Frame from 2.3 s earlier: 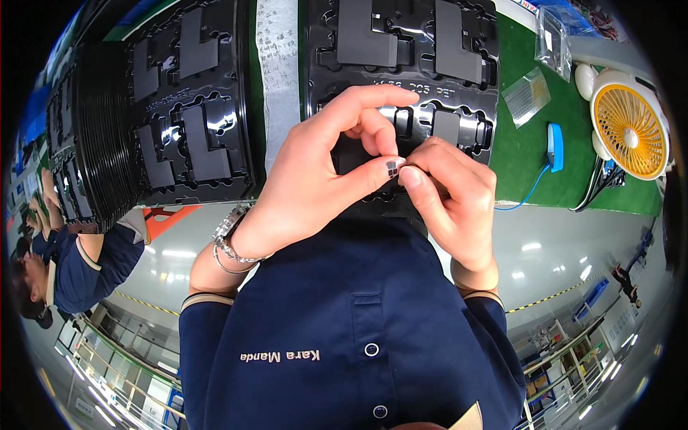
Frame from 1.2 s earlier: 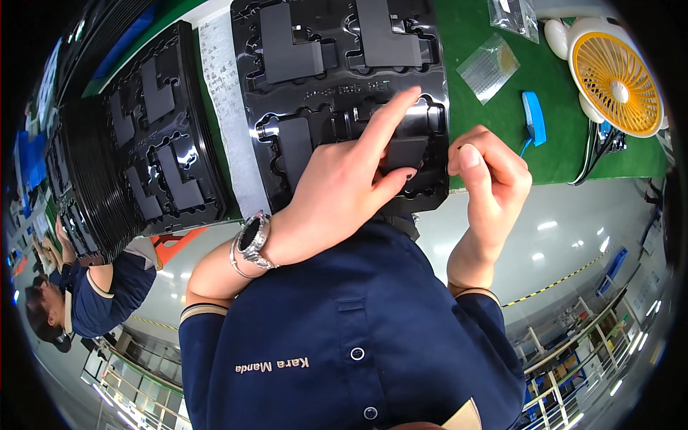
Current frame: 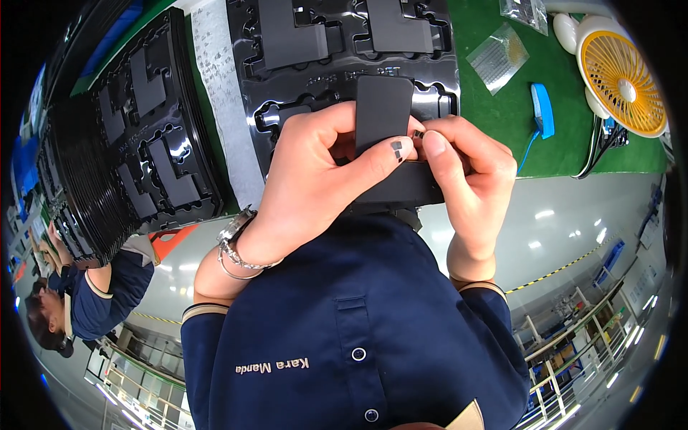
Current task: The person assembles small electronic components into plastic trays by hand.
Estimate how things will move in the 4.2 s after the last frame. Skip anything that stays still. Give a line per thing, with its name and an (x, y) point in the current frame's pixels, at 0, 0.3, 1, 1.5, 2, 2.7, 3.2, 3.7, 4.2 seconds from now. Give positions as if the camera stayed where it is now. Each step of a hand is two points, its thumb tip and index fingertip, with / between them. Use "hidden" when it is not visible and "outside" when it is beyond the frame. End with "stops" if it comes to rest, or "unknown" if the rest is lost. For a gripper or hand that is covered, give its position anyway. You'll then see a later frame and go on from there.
black plastic tray of parts: (346, 82) (346, 82) (346, 82) (346, 82) (346, 82) (346, 82) (337, 76) (245, 81) (155, 132)
flat black L-shaped part: (384, 134) (381, 135) (379, 134) (378, 133) (379, 134) (406, 137) (397, 141) (329, 142) (164, 170)
left hand: (400, 145)/(409, 127) (400, 146)/(406, 128) (398, 147)/(405, 127) (399, 145)/(406, 126) (396, 148)/(404, 127) (389, 141)/(402, 86) (268, 127)/(229, 91) (175, 162)/(142, 127) (121, 191)/(105, 183)
right hand: (423, 138)/(420, 138) (420, 137)/(417, 137) (418, 134)/(416, 136) (418, 133)/(416, 135) (417, 134)/(414, 136) (476, 123)/(466, 126) (436, 120)/(435, 123) (465, 132)/(452, 139) (427, 125)/(418, 135)

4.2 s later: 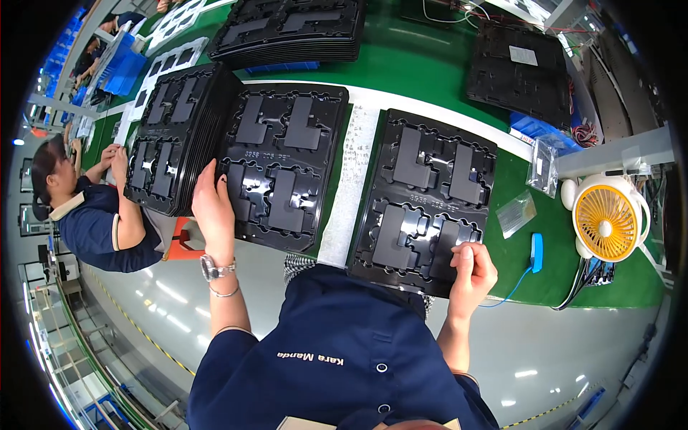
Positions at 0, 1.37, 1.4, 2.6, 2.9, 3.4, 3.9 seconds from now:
flat black L-shaped part: (409, 161) (409, 161) (409, 161) (409, 161) (407, 165) (410, 180) (412, 210)
left hand: (219, 177)/(209, 160) (314, 191)/(314, 175) (344, 202)/(345, 189) (405, 156)/(418, 139) (404, 142)/(418, 128) (415, 190)/(419, 182) (420, 221)/(424, 215)
right hand: (463, 245)/(455, 251) (418, 236)/(417, 237) (413, 238)/(412, 239) (441, 226)/(446, 235) (446, 227)/(447, 233) (454, 217)/(453, 219) (436, 222)/(435, 223)

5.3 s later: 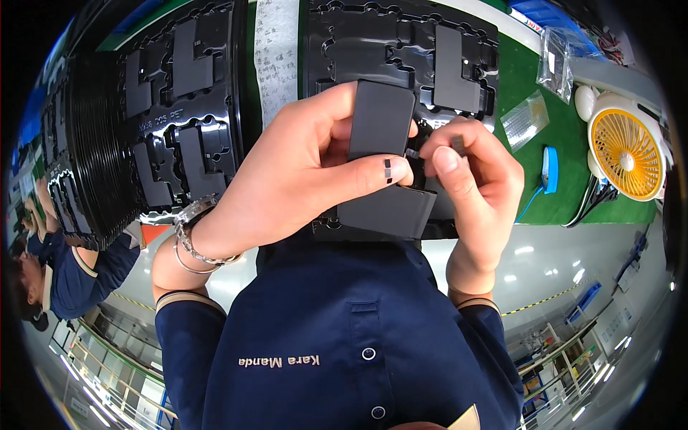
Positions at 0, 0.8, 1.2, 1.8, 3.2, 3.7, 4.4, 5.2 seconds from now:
flat black L-shaped part: (378, 156) (390, 165) (378, 153) (360, 65) (376, 59) stops
left hand: (400, 167)/(406, 130) (411, 184)/(410, 131) (397, 148)/(397, 113) (351, 47)/(373, 1) (458, 93)/(459, 87) (464, 174)/(463, 159) (459, 166)/(457, 164) (458, 166)/(457, 161)
right hand: (431, 148)/(428, 148) (423, 164)/(418, 159) (467, 136)/(440, 133) (471, 147)/(456, 149) (475, 158)/(473, 171) (466, 162)/(464, 175) (463, 162)/(459, 167) (462, 159)/(462, 163)

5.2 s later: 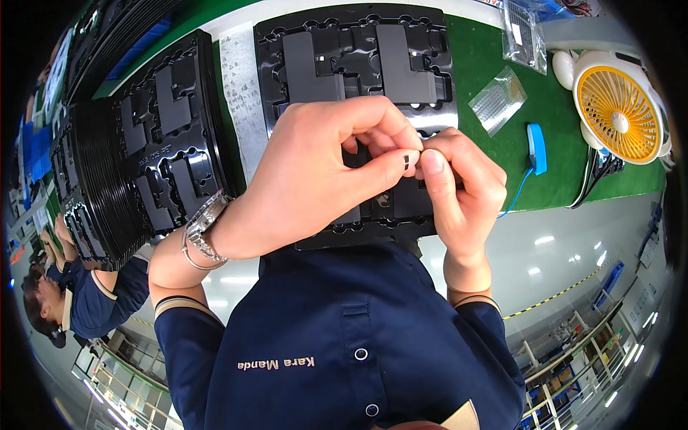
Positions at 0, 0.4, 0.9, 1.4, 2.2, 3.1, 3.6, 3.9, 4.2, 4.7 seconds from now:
flat black L-shaped part: (399, 70) (399, 70) (399, 70) (401, 72) (391, 139) (392, 145) (393, 145) (387, 139) (396, 114) (400, 70)
left hand: (404, 159)/(405, 154) (403, 156)/(404, 152) (404, 116)/(414, 100) (394, 36)/(399, 15) (413, 155)/(415, 139) (404, 165)/(409, 142) (402, 164)/(408, 143) (401, 158)/(406, 137) (399, 91)/(409, 77) (396, 73)/(405, 29)
right hand: (415, 151)/(417, 156) (413, 152)/(418, 157) (436, 139)/(446, 149) (442, 148)/(449, 152) (435, 149)/(431, 153) (427, 147)/(422, 156) (424, 147)/(422, 155) (422, 141)/(423, 150) (485, 134)/(467, 151) (468, 156)/(459, 163)

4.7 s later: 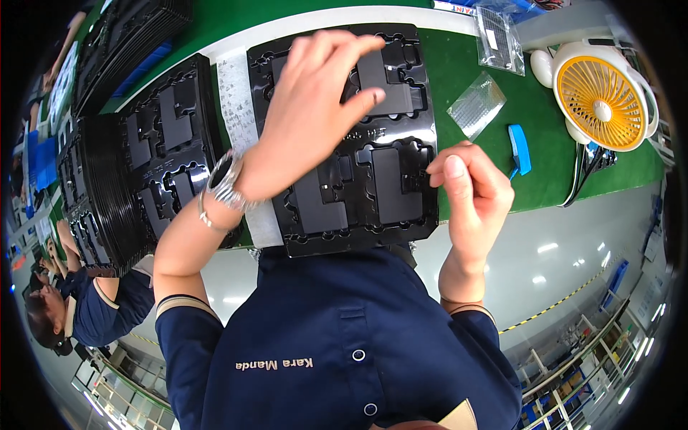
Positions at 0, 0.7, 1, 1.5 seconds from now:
left hand: (374, 88)/(379, 46) (348, 196)/(368, 140) (311, 189)/(314, 170) (316, 186)/(321, 154)
right hand: (443, 157)/(436, 165) (363, 201)/(376, 204) (370, 202)/(386, 210) (360, 207)/(371, 213)

